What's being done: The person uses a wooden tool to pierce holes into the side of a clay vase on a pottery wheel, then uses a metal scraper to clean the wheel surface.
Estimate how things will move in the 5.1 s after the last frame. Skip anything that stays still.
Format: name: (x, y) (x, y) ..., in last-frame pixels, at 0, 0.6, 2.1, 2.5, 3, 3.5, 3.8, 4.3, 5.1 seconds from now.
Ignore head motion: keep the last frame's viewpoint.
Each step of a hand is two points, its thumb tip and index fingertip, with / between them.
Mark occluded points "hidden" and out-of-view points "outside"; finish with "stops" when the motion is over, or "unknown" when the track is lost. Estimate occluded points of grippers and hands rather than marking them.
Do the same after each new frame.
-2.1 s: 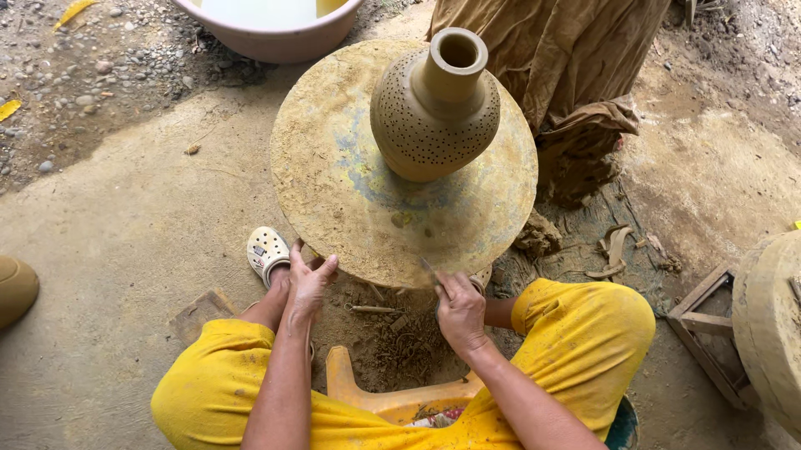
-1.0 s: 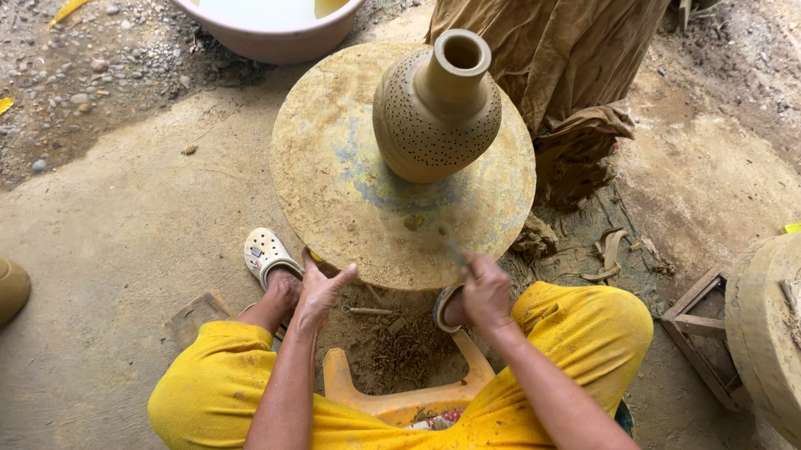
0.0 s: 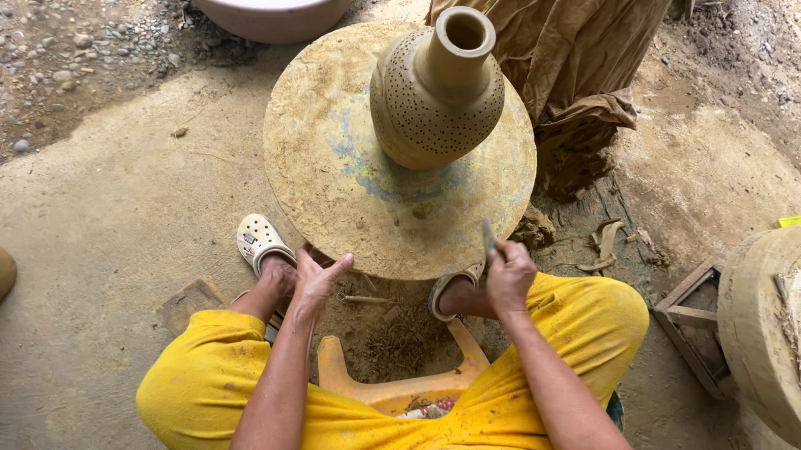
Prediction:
small metal scraper blade: (489, 240) (476, 204) (421, 272) (476, 210) (472, 193) (501, 241) (491, 241) (480, 250) (423, 260)
left hand: (354, 262)/(298, 251) (347, 252)/(299, 233) (379, 218)/(356, 184) (380, 213)/(355, 178) (373, 210)/(355, 183) (362, 224)/(354, 195) (369, 229)/(358, 199) (384, 242)/(369, 211) (371, 227)/(350, 193)
right hand: (481, 255)/(476, 254) (493, 212)/(482, 219) (430, 283)/(429, 271) (491, 214)/(486, 217) (473, 192)/(473, 196) (501, 242)/(492, 238) (490, 255)/(482, 248) (490, 260)/(477, 251) (450, 254)/(435, 258)

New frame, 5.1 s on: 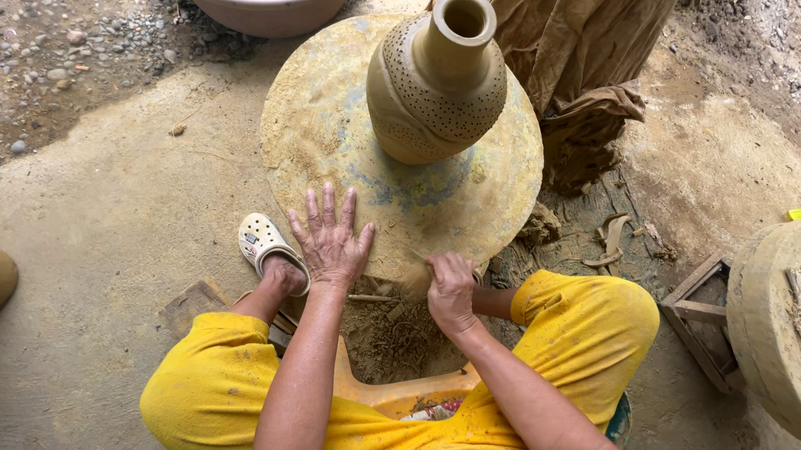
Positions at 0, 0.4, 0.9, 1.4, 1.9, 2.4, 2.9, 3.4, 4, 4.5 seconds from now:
small metal scraper blade: (425, 260) (461, 266) (454, 263) (502, 197) (479, 214) (500, 223) (502, 240) (514, 188) (509, 235) (465, 253)
left hand: (371, 227)/(350, 191) (379, 229)/(354, 195) (390, 237)/(365, 207) (368, 220)/(343, 184) (377, 227)/(348, 193) (378, 229)/(346, 193) (376, 226)/(344, 192) (371, 226)/(351, 185) (380, 229)/(356, 191) (392, 235)/(367, 200)
right hand: (453, 254)/(438, 258) (484, 259)/(473, 256) (468, 266)/(461, 269) (513, 204)/(505, 204) (489, 219)/(480, 219) (506, 229)/(507, 228) (506, 256)/(498, 250) (528, 183)/(523, 183) (510, 235)/(500, 240) (484, 245)/(476, 243)

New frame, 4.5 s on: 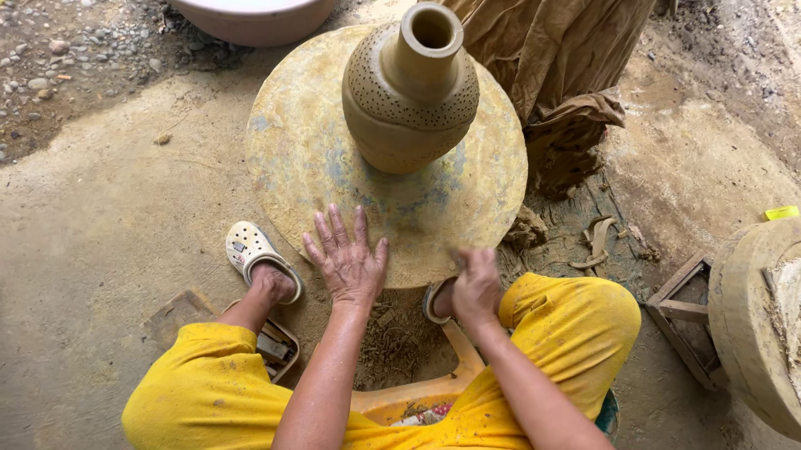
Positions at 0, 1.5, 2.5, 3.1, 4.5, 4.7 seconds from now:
small metal scraper blade: (456, 256) (433, 215) (433, 272) (482, 212) (490, 226) (463, 255)
left hand: (384, 240)/(358, 206) (362, 221)/(332, 189) (381, 236)/(353, 204) (365, 223)/(343, 188) (361, 235)/(344, 201) (363, 234)/(345, 200)
right hand: (474, 248)/(466, 247) (436, 225)/(432, 216) (458, 275)/(444, 257) (498, 223)/(490, 221) (488, 243)/(481, 241) (485, 257)/(474, 250)

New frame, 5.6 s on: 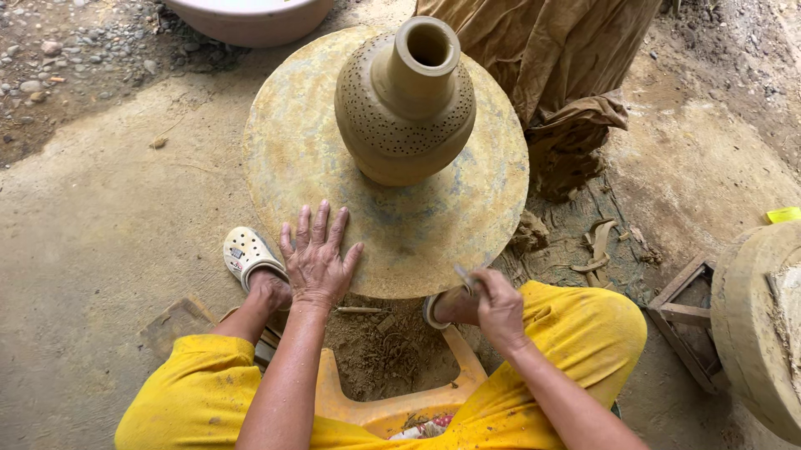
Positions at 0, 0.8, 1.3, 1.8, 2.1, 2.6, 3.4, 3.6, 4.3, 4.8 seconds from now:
small metal scraper blade: (464, 278) (464, 256) (432, 259) (443, 274) (455, 275) (444, 271) (418, 293) (487, 239) (446, 276) (384, 281)
round pottery wheel: (386, 161) (388, 159) (385, 157) (385, 157) (385, 157) (378, 160) (378, 166) (381, 160) (382, 156) (375, 146)
left hand: (361, 241)/(344, 205) (364, 242)/(348, 207) (352, 237)/(339, 201) (357, 237)/(342, 201) (367, 239)/(347, 204) (359, 237)/(344, 200) (355, 239)/(342, 205) (349, 232)/(332, 193) stops
right hand: (492, 264)/(482, 263) (483, 247)/(469, 250) (458, 254)/(446, 261) (467, 271)/(463, 274) (473, 262)/(470, 262) (466, 276)/(461, 271) (439, 285)/(430, 280) (484, 249)/(477, 249) (466, 266)/(450, 269) (418, 289)/(401, 282)

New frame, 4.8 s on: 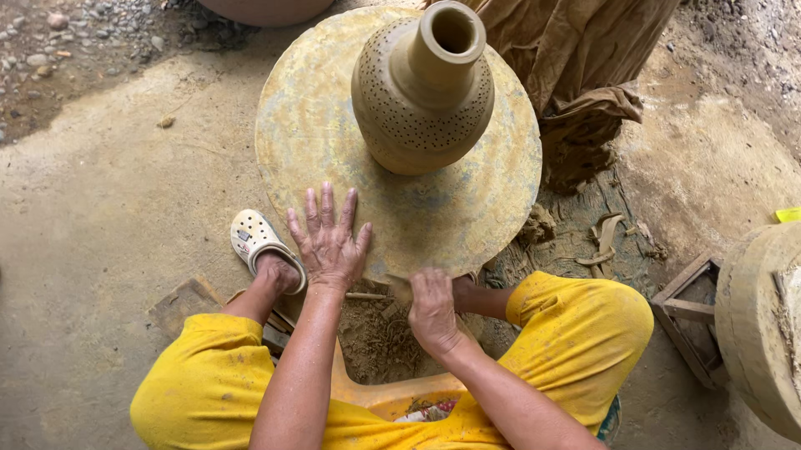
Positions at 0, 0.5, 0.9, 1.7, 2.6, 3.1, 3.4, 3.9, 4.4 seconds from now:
small metal scraper blade: (400, 280) (389, 286) (421, 262) (473, 222) (498, 251) (448, 280) (482, 256) (513, 260) (511, 258)
round pottery wheel: (398, 144) (407, 151) (408, 149) (409, 148) (407, 162) (400, 155) (404, 155) (419, 163) (427, 165)
perforated clay vase: (422, 96) (436, 106) (434, 105) (439, 102) (444, 115) (441, 107) (442, 108) (450, 113) (458, 116)
left hand: (367, 226)/(351, 191) (367, 223)/(357, 189) (366, 227)/(352, 190) (416, 280)/(398, 244) (305, 249)/(284, 241) (318, 221)/(270, 223) (313, 224)/(273, 220) (382, 245)/(359, 207) (432, 320)/(410, 266)
right hand: (434, 289)/(417, 282) (419, 278)/(414, 272) (496, 142)/(486, 142) (477, 223)/(470, 221) (506, 252)/(498, 245) (468, 279)/(450, 267) (490, 270)/(487, 259) (516, 264)/(514, 260) (513, 264)/(522, 250)

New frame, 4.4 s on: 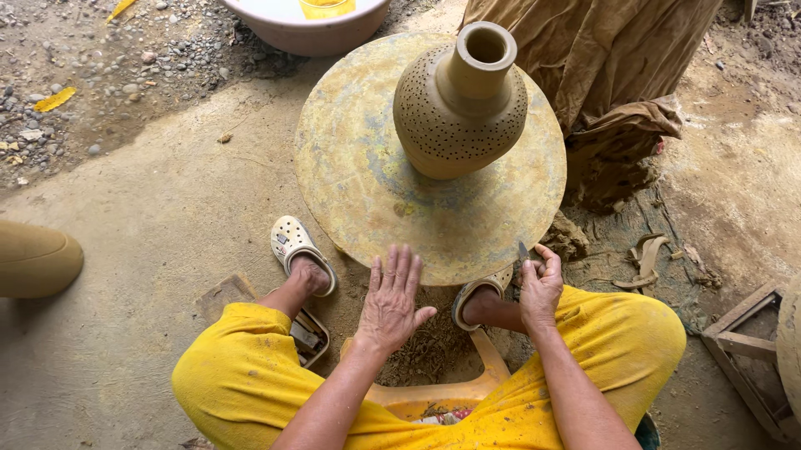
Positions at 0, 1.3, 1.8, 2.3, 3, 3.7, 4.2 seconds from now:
small metal scraper blade: (523, 254) (531, 238) (516, 261) (518, 239) (453, 272) (535, 231) (510, 246)
round pottery wheel: (431, 157) (417, 156) (417, 155) (415, 153) (412, 147) (417, 155) (416, 153)
perforated clay vase: (459, 110) (450, 106) (452, 110) (451, 104) (452, 96) stops
left hand: (437, 308)/(415, 254) (370, 272)/(337, 232) (373, 274)/(338, 234) (397, 283)/(352, 240) (389, 270)/(354, 235) (362, 251)/(337, 222) (337, 243)/(312, 218)
right hand: (525, 260)/(534, 245) (537, 246)/(533, 239) (532, 253)/(529, 251) (525, 252)/(516, 244) (478, 277)/(462, 262) (542, 240)/(532, 227) (519, 255)/(508, 241)

